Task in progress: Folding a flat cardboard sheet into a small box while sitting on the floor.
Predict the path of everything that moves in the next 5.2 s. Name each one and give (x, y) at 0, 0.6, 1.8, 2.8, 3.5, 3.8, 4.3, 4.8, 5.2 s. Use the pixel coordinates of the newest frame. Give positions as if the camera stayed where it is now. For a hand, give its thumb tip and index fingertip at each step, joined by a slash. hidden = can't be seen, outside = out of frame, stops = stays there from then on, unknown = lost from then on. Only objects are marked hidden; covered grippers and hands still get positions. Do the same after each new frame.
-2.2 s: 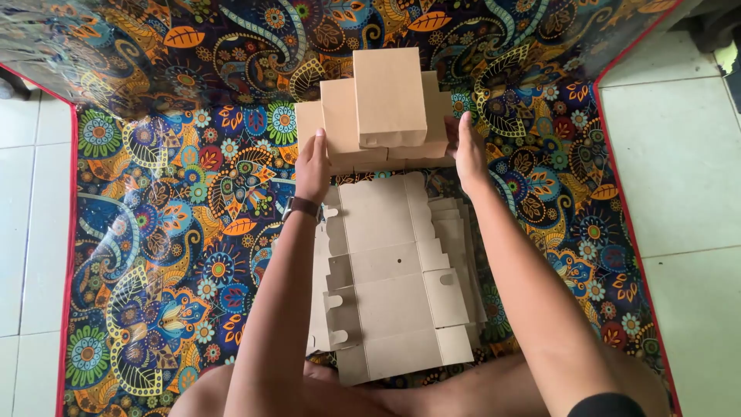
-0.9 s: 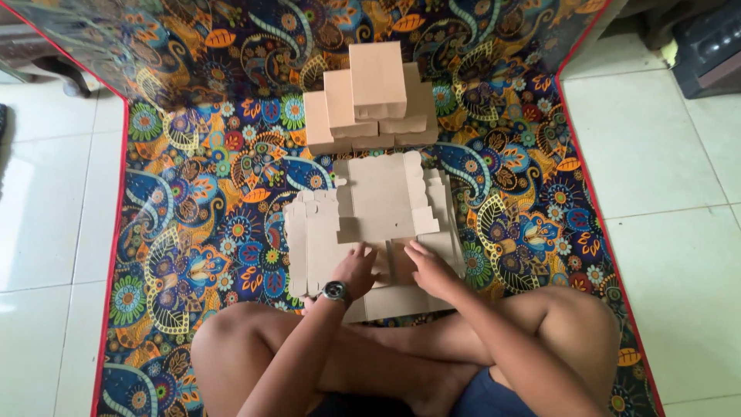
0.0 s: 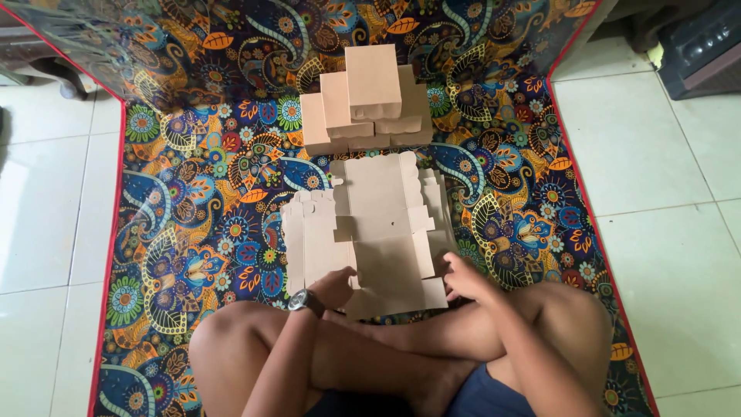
brown cardboard box blank with scalloped edges: (384, 237) (381, 228) (397, 244) (397, 243) (394, 241) (397, 242) (399, 238) (398, 237) (397, 214)
left hand: (343, 287)/(354, 279) (376, 297)/(375, 260) (352, 272)/(351, 276) (362, 243)/(364, 237) (377, 216)/(373, 209) (378, 210)/(372, 206) (364, 204)/(360, 172) (378, 205)/(367, 178) (353, 178)/(344, 148)
right hand: (447, 278)/(444, 259) (413, 284)/(402, 262) (427, 267)/(426, 267) (433, 234)/(421, 230) (417, 218)/(403, 201) (419, 208)/(405, 203) (411, 191)/(424, 173) (392, 192)/(406, 167) (421, 174)/(439, 153)

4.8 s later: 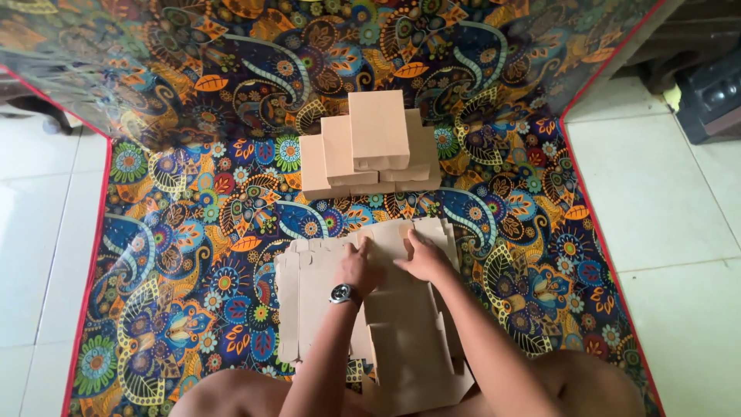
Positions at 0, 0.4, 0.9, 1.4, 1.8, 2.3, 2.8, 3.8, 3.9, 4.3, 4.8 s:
brown cardboard box blank with scalloped edges: (405, 313) (403, 290) (398, 296) (399, 294) (390, 299) (397, 308) (396, 296) (395, 296) (400, 319) stops
left hand: (381, 271)/(369, 239) (354, 251)/(343, 217) (402, 404)/(392, 348) (392, 373)/(389, 351) (383, 352)/(388, 339) (393, 385)/(401, 334) (379, 327)/(365, 324) (386, 356)/(383, 328) (407, 388)/(389, 357) (365, 261)/(343, 247) (351, 259)/(358, 256)
right hand: (397, 261)/(411, 230) (428, 243)/(446, 215) (448, 368)/(431, 348) (440, 377)/(432, 356) (435, 347)/(434, 330) (434, 392)/(419, 331) (435, 323)/(429, 316) (448, 341)/(439, 337) (432, 382)/(435, 354) (417, 257)/(437, 241) (425, 248)/(418, 246)

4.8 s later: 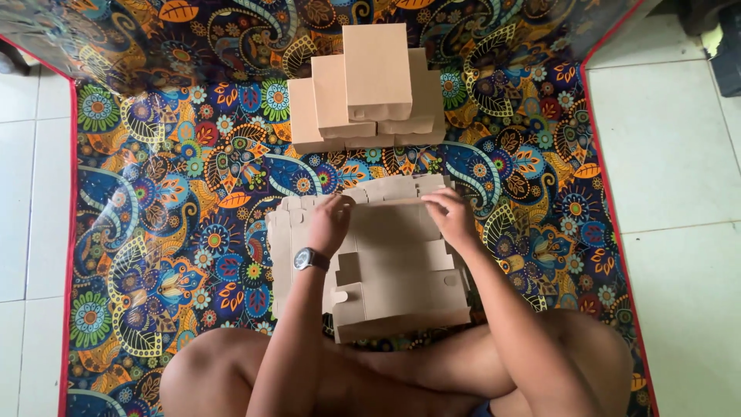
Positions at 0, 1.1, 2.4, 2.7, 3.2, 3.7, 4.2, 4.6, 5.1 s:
brown cardboard box blank with scalloped edges: (396, 269) (392, 286) (403, 294) (403, 275) (400, 277) (401, 279) (398, 284) (405, 286) (393, 251)
left hand: (347, 209)/(354, 206) (358, 241)/(367, 228) (382, 267)/(387, 266) (373, 265)/(374, 244) (389, 305)/(396, 287) (393, 314)/(393, 291) (398, 327)/(395, 297) (394, 271)/(394, 272) (347, 281)/(334, 268)
right hand: (427, 202)/(420, 198) (427, 224)/(418, 226) (441, 290)/(427, 251) (454, 228)/(428, 221) (449, 299)/(437, 299) (356, 270)/(370, 245) (435, 270)/(445, 251) (471, 249)/(475, 241) (445, 277)/(447, 261)

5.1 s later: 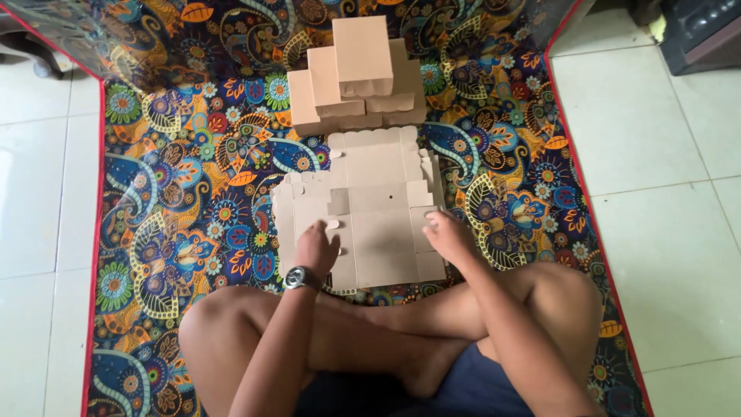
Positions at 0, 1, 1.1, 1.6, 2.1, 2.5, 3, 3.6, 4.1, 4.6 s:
brown cardboard box blank with scalloped edges: (380, 211) (388, 205) (387, 205) (391, 206) (391, 204) (389, 205) (389, 206) (388, 207) (389, 210) (363, 202)
left hand: (340, 239)/(329, 230) (361, 259)/(361, 259) (366, 258)/(365, 256) (369, 252)/(369, 257) (370, 256)/(369, 260) (371, 256)/(370, 261) (369, 253)/(370, 258) (377, 260)/(375, 267) (376, 251)/(361, 247) (334, 243)/(319, 218)
right hand: (426, 229)/(428, 218) (377, 254)/(379, 258) (378, 251)/(379, 259) (377, 257)/(377, 246) (377, 258)/(380, 251) (382, 257)/(382, 258) (383, 255)/(380, 258) (378, 261)/(373, 251) (381, 257)/(372, 254) (419, 224)/(440, 195)

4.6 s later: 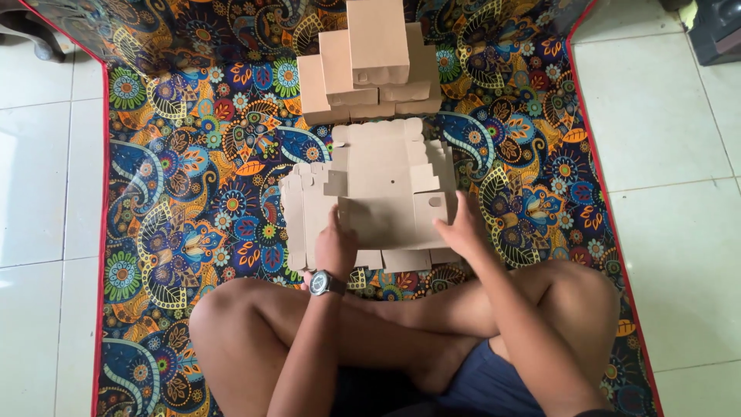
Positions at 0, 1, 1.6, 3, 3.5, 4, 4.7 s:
brown cardboard box blank with scalloped edges: (381, 191) (379, 195) (380, 196) (416, 203) (412, 209) stops
left hand: (350, 233)/(335, 207) (392, 245)/(400, 233) (396, 244)/(404, 236) (399, 233)/(400, 237) (392, 225)/(392, 232) stops
right hand: (439, 216)/(461, 186) (407, 240)/(412, 225) (399, 245)/(402, 236) (418, 216)/(415, 213) (402, 224)/(399, 224) (401, 225)/(399, 227) (406, 223)/(405, 228)

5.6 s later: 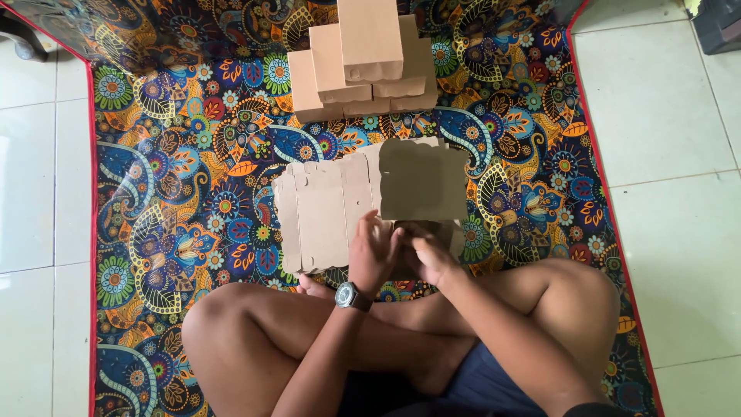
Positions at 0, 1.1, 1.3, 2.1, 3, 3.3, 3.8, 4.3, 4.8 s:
brown cardboard box blank with scalloped edges: (419, 213) (383, 197) (372, 205) (371, 220) (369, 225) (366, 222) (371, 221) (394, 216) (396, 228)
left hand: (399, 229)/(385, 230) (362, 213)/(356, 215) (403, 227)/(382, 218) (385, 238)/(395, 226) (392, 241)/(395, 231) (391, 236)/(390, 227) (399, 242)/(402, 224) (335, 207)/(298, 196) (351, 212)/(353, 207)
right hand: (396, 231)/(395, 226) (396, 226)/(430, 193) (384, 253)/(416, 206) (404, 229)/(404, 237) (402, 232)/(404, 238) (404, 226)/(401, 232) (397, 223)/(405, 216) (428, 227)/(430, 209) (410, 218)/(419, 208)

